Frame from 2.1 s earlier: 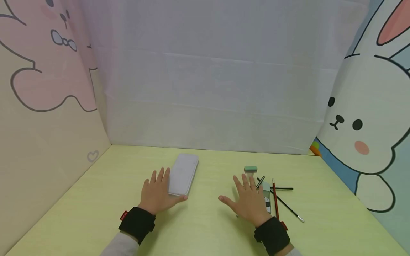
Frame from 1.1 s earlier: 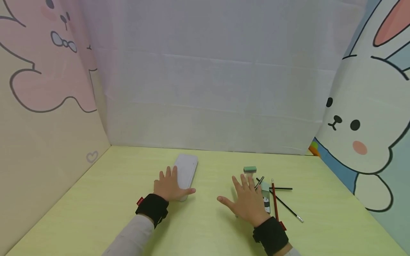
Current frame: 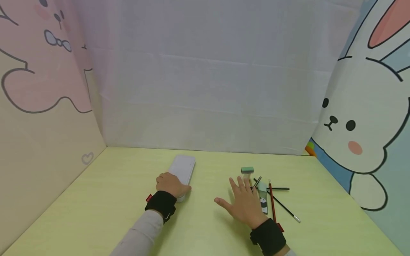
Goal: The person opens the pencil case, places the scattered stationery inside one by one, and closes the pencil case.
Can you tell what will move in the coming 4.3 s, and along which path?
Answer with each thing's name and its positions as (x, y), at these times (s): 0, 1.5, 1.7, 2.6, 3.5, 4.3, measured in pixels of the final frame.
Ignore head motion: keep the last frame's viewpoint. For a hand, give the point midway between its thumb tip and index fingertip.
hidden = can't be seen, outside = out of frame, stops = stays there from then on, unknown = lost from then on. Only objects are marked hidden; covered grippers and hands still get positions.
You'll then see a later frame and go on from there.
white plastic pencil case: (181, 176) (185, 173) (188, 171) (199, 168) (200, 171) (212, 177)
left hand: (177, 185) (181, 182) (184, 181) (194, 180) (194, 181) (205, 187)

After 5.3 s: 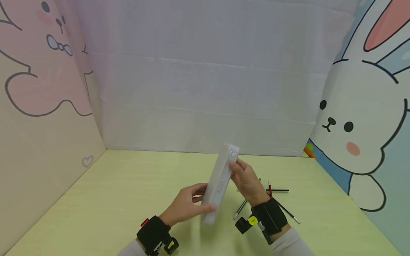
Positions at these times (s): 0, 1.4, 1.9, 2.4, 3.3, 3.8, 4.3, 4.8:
white plastic pencil case: (220, 183) hidden (221, 181) (222, 175) (222, 169) (221, 171) (212, 174) (208, 188)

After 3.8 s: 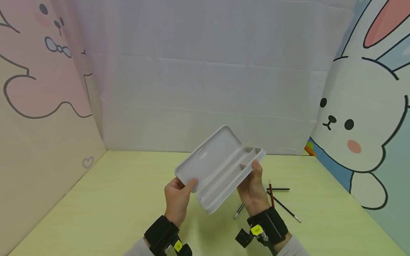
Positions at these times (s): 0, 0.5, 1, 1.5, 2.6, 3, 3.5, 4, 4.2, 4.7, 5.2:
white plastic pencil case: (221, 171) (212, 174) (209, 188) (209, 198) (208, 200) (193, 186) (183, 184) (185, 186) stops
left hand: (194, 177) (184, 174) (180, 180) (181, 185) (183, 189) (170, 182) (161, 181) (162, 183) (164, 184) (164, 185) (165, 181)
right hand: (248, 153) (247, 157) (237, 155) (230, 174) (229, 175) (240, 172) (248, 175) (251, 176) (251, 177) (250, 174) (247, 165)

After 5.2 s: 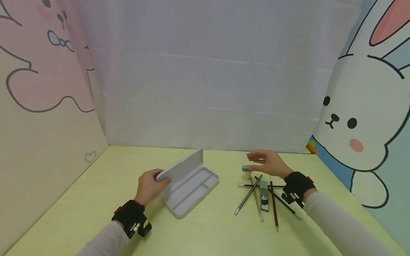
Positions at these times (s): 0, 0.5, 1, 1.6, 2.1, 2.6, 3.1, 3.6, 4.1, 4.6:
green eraser: (247, 168) (247, 168) (247, 168) (245, 167) (230, 164) (215, 169) (210, 177) stops
right hand: (249, 162) (244, 166) (244, 169) (242, 168) (227, 167) (213, 171) (206, 179) stops

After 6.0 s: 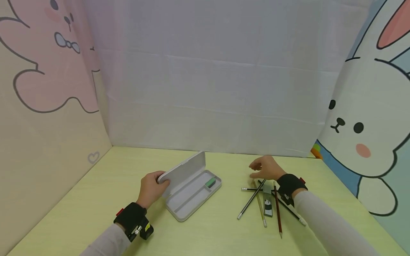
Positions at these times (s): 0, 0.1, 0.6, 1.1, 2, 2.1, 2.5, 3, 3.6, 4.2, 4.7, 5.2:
beige eraser: (252, 176) (252, 176) (252, 176) (252, 175) (246, 176) (246, 176) (241, 172) (232, 173) (219, 177) (213, 181) (212, 185) (212, 185)
right hand: (250, 172) (251, 172) (250, 175) (250, 176) (244, 177) (243, 177) (238, 175) (230, 175) (217, 179) (211, 181) (211, 184) (209, 186)

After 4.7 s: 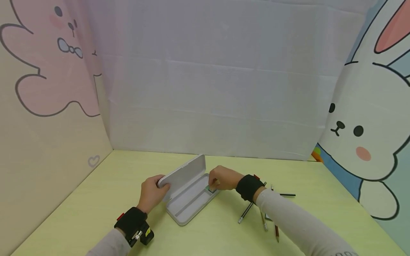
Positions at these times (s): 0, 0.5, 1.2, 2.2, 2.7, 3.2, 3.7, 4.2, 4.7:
black striped pencil with white eraser tip: (252, 203) (252, 203) (252, 203) (252, 203) (253, 202) (252, 201) (237, 189) (210, 184) (193, 191)
right hand: (211, 187) (209, 189) (210, 190) (255, 189) (253, 203) (252, 202) (236, 190) (211, 183) (196, 188)

